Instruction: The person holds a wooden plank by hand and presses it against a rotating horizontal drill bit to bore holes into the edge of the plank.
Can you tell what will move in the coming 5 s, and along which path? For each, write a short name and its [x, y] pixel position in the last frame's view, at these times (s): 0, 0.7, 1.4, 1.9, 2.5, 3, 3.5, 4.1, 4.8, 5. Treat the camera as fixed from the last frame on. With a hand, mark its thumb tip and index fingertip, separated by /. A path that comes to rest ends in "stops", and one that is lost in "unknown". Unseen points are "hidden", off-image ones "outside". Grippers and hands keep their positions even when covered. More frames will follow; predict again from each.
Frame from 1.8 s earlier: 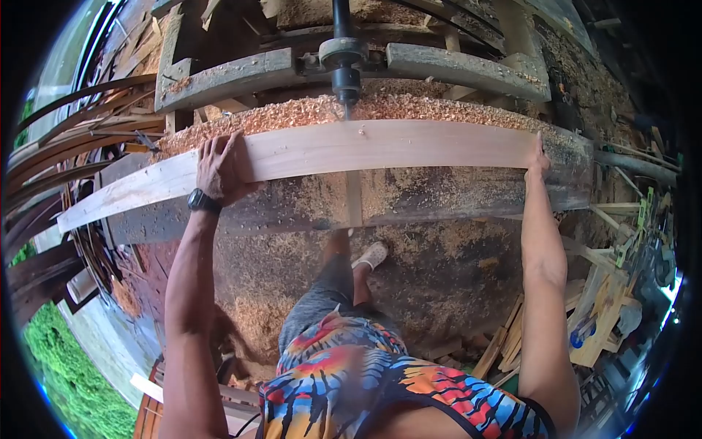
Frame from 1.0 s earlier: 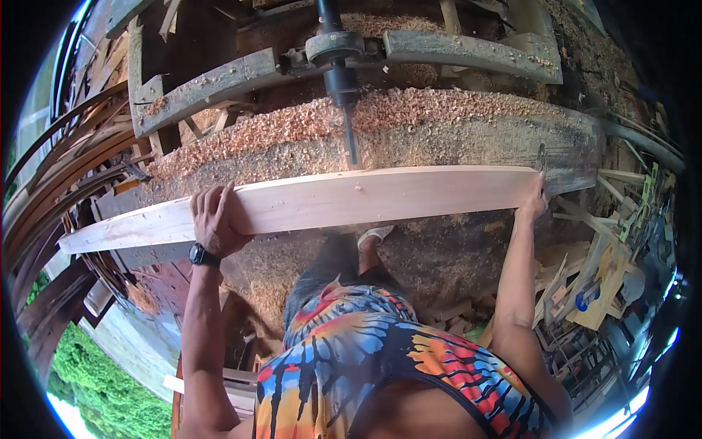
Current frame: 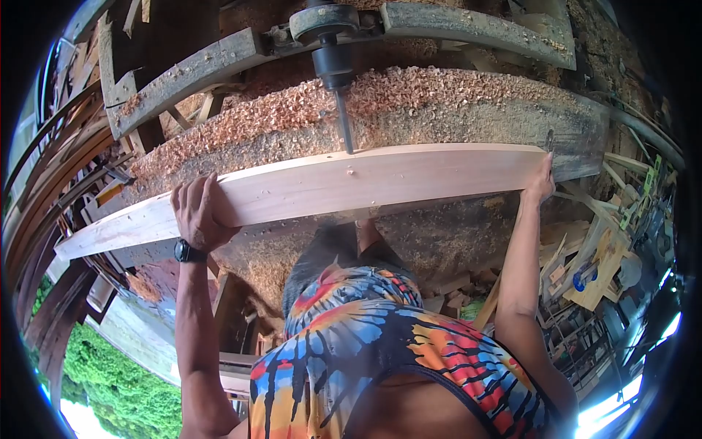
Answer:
long pale wooden plank: [306, 187] [307, 189] [307, 188] [307, 188] [308, 177] [306, 169] [305, 159] [304, 150] [303, 141] [305, 139]
left hand: [236, 218]/[215, 172] [229, 217]/[215, 171] [227, 216]/[215, 170] [226, 214]/[214, 169] [231, 215]/[208, 171] [231, 211]/[208, 165] [229, 206]/[206, 157] [225, 198]/[201, 149] [223, 193]/[198, 145] [231, 195]/[199, 145]
right hand: [551, 153]/[541, 154] [552, 154]/[542, 155] [551, 153]/[542, 155] [552, 153]/[543, 153] [549, 144]/[537, 146] [548, 135]/[540, 138] [551, 127]/[540, 129] [550, 117]/[541, 128] [551, 111]/[546, 111] [550, 117]/[543, 112]

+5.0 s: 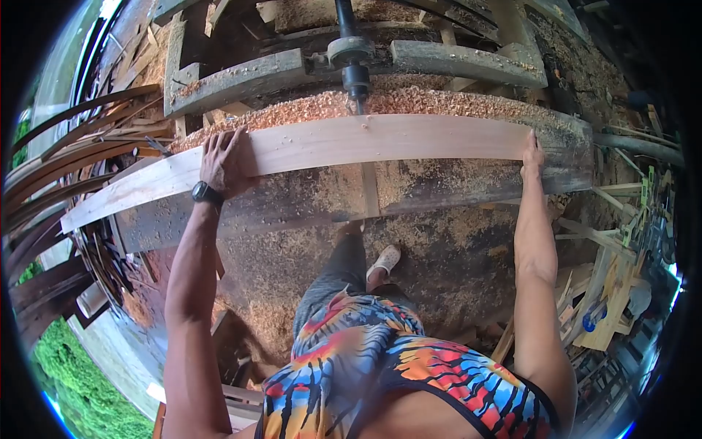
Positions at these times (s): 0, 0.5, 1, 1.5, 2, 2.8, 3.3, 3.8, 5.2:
long pale wooden plank: [328, 142] [328, 180] [331, 182] [336, 177] [336, 177] [334, 169] [332, 157] [330, 147] [338, 181]
left hand: [257, 180]/[243, 126] [259, 208]/[253, 151] [277, 204]/[272, 148] [280, 203]/[276, 148] [275, 198]/[275, 146] [278, 191]/[274, 139] [274, 184]/[273, 128] [276, 177]/[271, 123] [285, 201]/[280, 146]
right hand: [532, 129]/[527, 130] [533, 174]/[527, 175] [534, 172]/[528, 173] [537, 162]/[531, 164] [537, 162]/[531, 164] [536, 150]/[531, 152] [536, 137]/[529, 140] [531, 123]/[527, 126] [538, 161]/[532, 164]

